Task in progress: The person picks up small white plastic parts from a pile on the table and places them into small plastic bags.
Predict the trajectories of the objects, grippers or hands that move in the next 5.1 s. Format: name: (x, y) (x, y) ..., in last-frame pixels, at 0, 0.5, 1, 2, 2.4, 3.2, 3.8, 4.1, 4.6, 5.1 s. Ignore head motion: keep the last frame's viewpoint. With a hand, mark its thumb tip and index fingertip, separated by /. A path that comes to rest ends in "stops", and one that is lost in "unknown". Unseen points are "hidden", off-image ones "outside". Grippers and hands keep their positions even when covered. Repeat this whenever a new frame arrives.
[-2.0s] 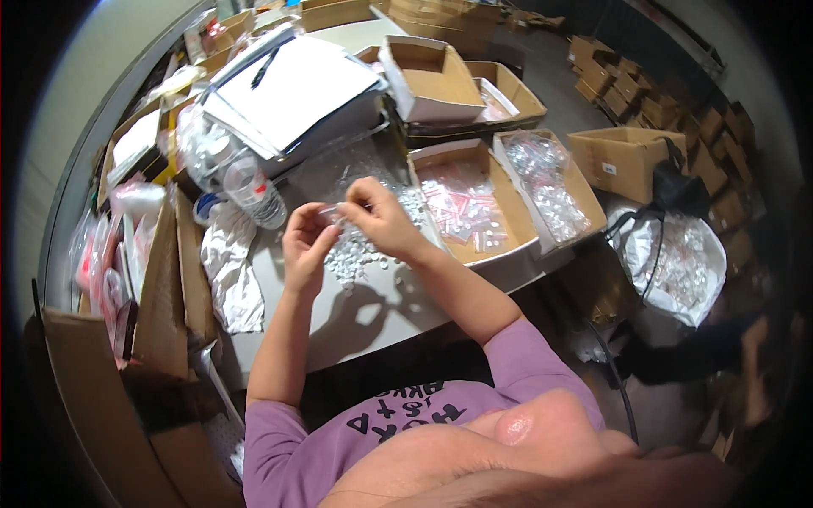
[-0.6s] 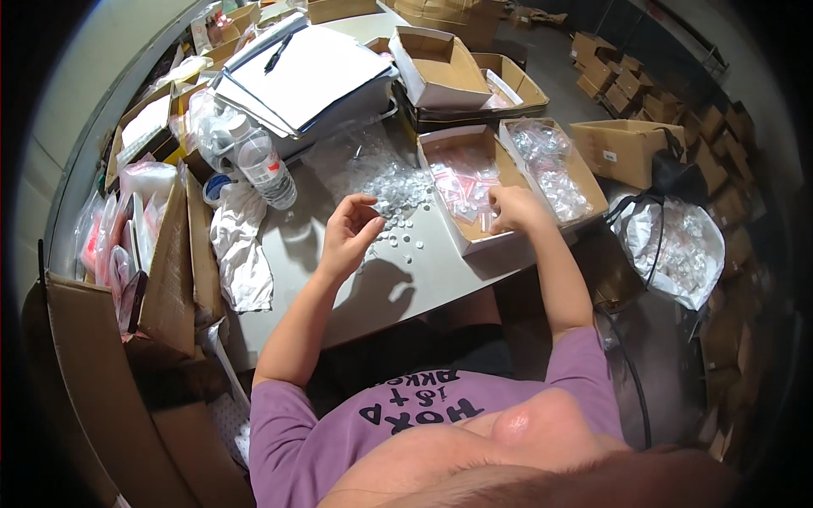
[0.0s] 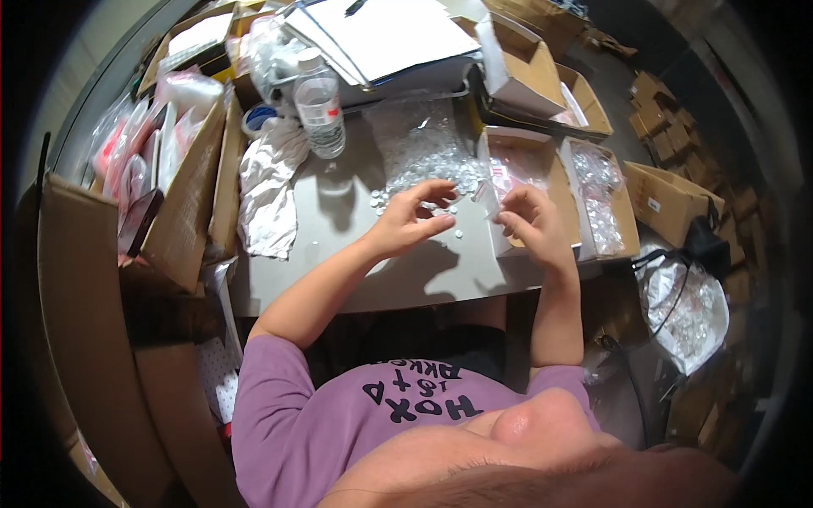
small clear zip bag: (486, 197) (419, 172) (426, 191) (439, 218) (446, 221) (455, 227) (456, 238) (606, 205) hidden hidden
few small white plastic parts: hidden hidden hidden (463, 235) (448, 221) (455, 228) hidden hidden hidden hidden
left hand: (449, 218)/(453, 190) (414, 180)/(419, 166) (420, 182)/(417, 190) (447, 226)/(437, 215) (447, 235)/(443, 222) (456, 234)/(460, 218) (450, 236)/(447, 230) (451, 226)/(450, 219) (454, 232)/(456, 218) (446, 214)/(446, 200)
right hand: (501, 214)/(503, 206) (445, 254)/(455, 222) (438, 229)/(445, 223) (464, 239)/(459, 231) (452, 226)/(446, 213) (468, 233)/(474, 225) (467, 238)/(466, 233) (601, 210)/(608, 206) (542, 208)/(543, 203) (541, 200)/(540, 194)

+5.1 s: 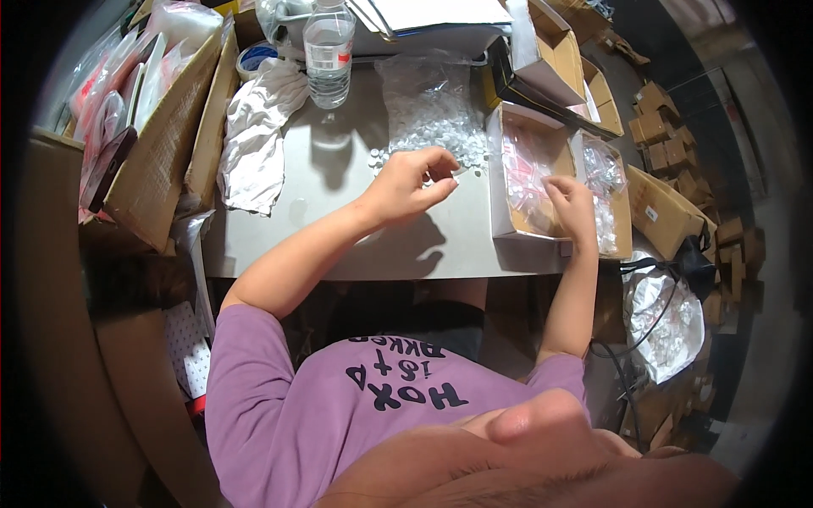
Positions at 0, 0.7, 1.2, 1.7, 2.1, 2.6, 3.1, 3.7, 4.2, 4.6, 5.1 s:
small clear zip bag: (537, 185) (423, 137) (420, 138) (429, 157) (431, 156) (417, 149) (424, 164) (433, 181) (421, 183) (422, 185) (424, 192)
few small white plastic parts: hidden hidden hidden (450, 199) (449, 201) hidden hidden (436, 175) (426, 181) (417, 186) (421, 193)
left hand: (453, 187)/(454, 171) (411, 139)/(422, 131) (418, 139)/(418, 139) (427, 160)/(429, 156) (427, 161)/(438, 147) (423, 149)/(411, 155) (428, 172)/(422, 167) (434, 194)/(430, 183) (429, 200)/(441, 184) (439, 210)/(432, 197) (445, 220)/(443, 200)
right hand: (546, 188)/(545, 182) (452, 188)/(455, 167) (446, 198)/(445, 180) (447, 204)/(444, 193) (452, 206)/(446, 192) (448, 210)/(442, 198) (456, 209)/(451, 204) (445, 188)/(439, 172) (431, 188)/(422, 173) (446, 188)/(434, 168) (431, 209)/(433, 198)

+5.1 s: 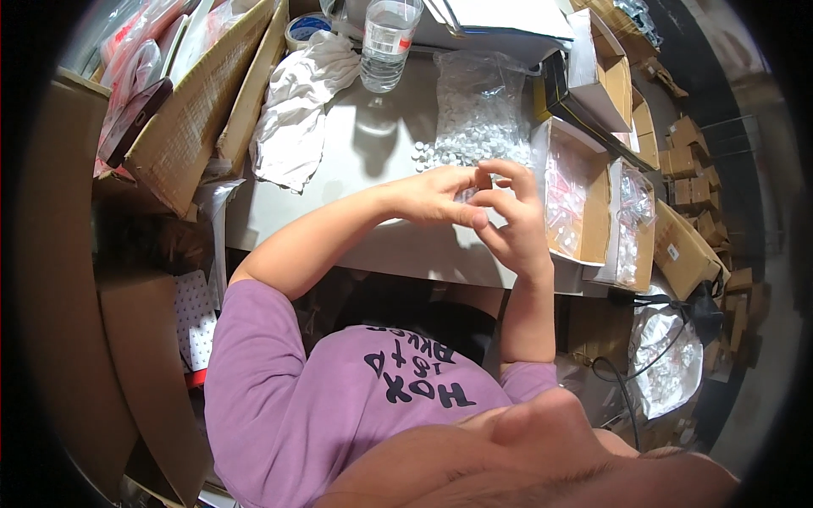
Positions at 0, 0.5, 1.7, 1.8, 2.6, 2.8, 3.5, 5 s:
small clear zip bag: (467, 196) (483, 188) hidden hidden hidden hidden hidden hidden
small clear zip bag: hidden hidden hidden (564, 220) (477, 166) (469, 153) (470, 158) (472, 186)
few small white plastic parts: (464, 197) (480, 194) hidden hidden hidden hidden hidden hidden
few small white plastic parts: hidden hidden hidden hidden hidden hidden (464, 202) (477, 182)
left hand: (485, 229)/(483, 206) (480, 186)/(476, 179) (482, 200)/(484, 184) (482, 201)/(484, 186) (474, 167)/(471, 165) (469, 154)/(470, 146) (466, 156)/(469, 153) (472, 204)/(469, 188)
right hand: (472, 214)/(476, 204) (489, 195)/(495, 188) (568, 237)/(572, 220) (567, 234)/(571, 220) (489, 201)/(493, 189) (463, 208)/(472, 185) (460, 205)/(463, 196) (490, 193)/(482, 178)

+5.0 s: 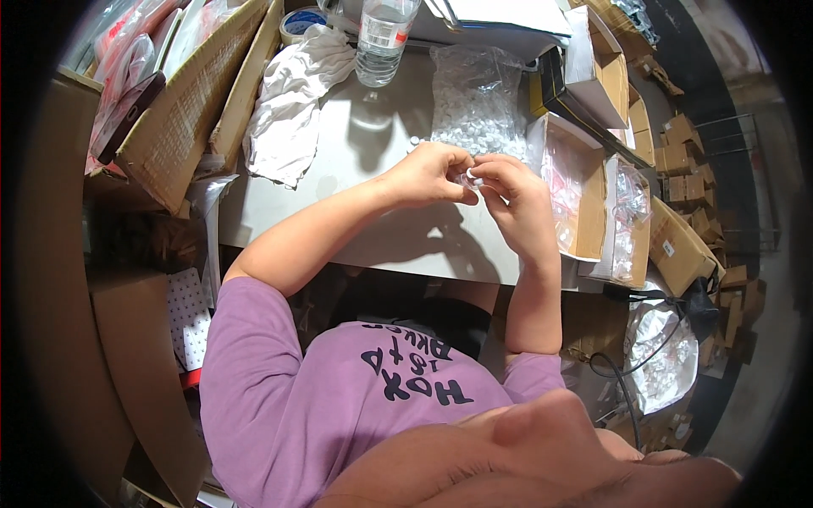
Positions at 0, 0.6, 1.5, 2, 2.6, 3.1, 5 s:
small clear zip bag: (467, 180) (470, 182) (478, 205) (622, 221) hidden hidden hidden
small clear zip bag: hidden hidden hidden hidden hidden (567, 209) (462, 155)
few small white plastic parts: (473, 177) (469, 182) (476, 209) hidden hidden hidden hidden
left hand: (467, 199)/(465, 183) (480, 205)/(476, 193) (473, 200)/(469, 197) (477, 196)/(474, 186) (479, 201)/(479, 187) (481, 195)/(480, 181) (470, 146)/(471, 145)
right hand: (486, 187)/(478, 173) (488, 197)/(483, 185) (484, 212)/(495, 209) (613, 232)/(618, 235) (561, 238)/(565, 229) (573, 214)/(577, 203) (466, 200)/(473, 175)

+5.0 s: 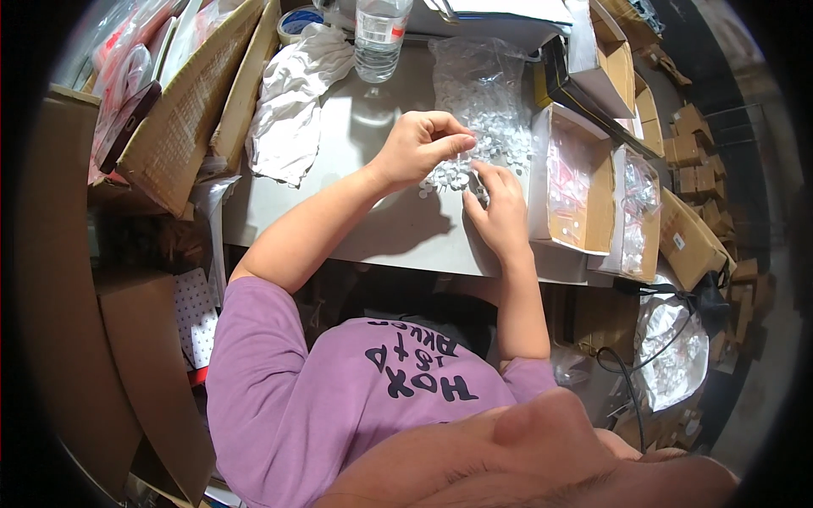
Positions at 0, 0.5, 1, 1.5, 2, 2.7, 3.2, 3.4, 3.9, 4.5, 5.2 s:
small clear zip bag: (465, 149) (463, 147) (464, 153) (458, 167) (461, 177) (461, 190) (486, 191) (481, 202) hidden hidden hidden
left hand: (472, 139)/(473, 138) (472, 155)/(466, 155) (478, 167)/(468, 160) (472, 189)/(450, 171) (471, 199)/(458, 177) (476, 229)/(476, 211) (482, 191)/(483, 186) (478, 197)/(477, 195) (481, 198)/(482, 192) (479, 198)/(486, 183) (480, 198)/(486, 184)
right hand: (471, 194)/(478, 168) (475, 198)/(476, 181) (476, 198)/(477, 189) (482, 209)/(479, 200) (494, 192)/(490, 181) (469, 212)/(471, 198) (488, 196)/(496, 193) (485, 206)/(493, 201) (609, 228)/(611, 239) (566, 232)/(571, 215) (575, 223)/(581, 208)

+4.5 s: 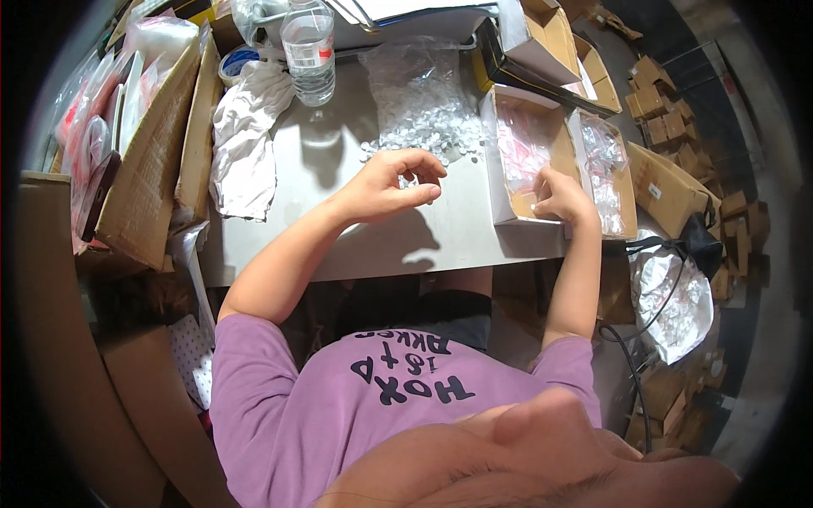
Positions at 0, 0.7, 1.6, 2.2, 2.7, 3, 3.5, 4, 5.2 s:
small clear zip bag: hidden hidden (529, 181) (442, 181) (411, 146) (414, 144) (421, 155) (417, 161) (419, 173)
left hand: (435, 194)/(440, 178) (437, 194)/(441, 179) (438, 192)/(443, 176) (433, 181)/(435, 173) (410, 143)/(404, 149) (417, 143)/(416, 142) (419, 157)/(421, 149) (428, 177)/(420, 165) (430, 194)/(426, 172)
right hand: (537, 208)/(539, 191) (544, 197)/(546, 181) (529, 195)/(531, 175) (439, 186)/(449, 161) (419, 202)/(419, 186) (417, 203)/(418, 187) (422, 201)/(421, 194) (441, 201)/(436, 194) (433, 183)/(431, 171)

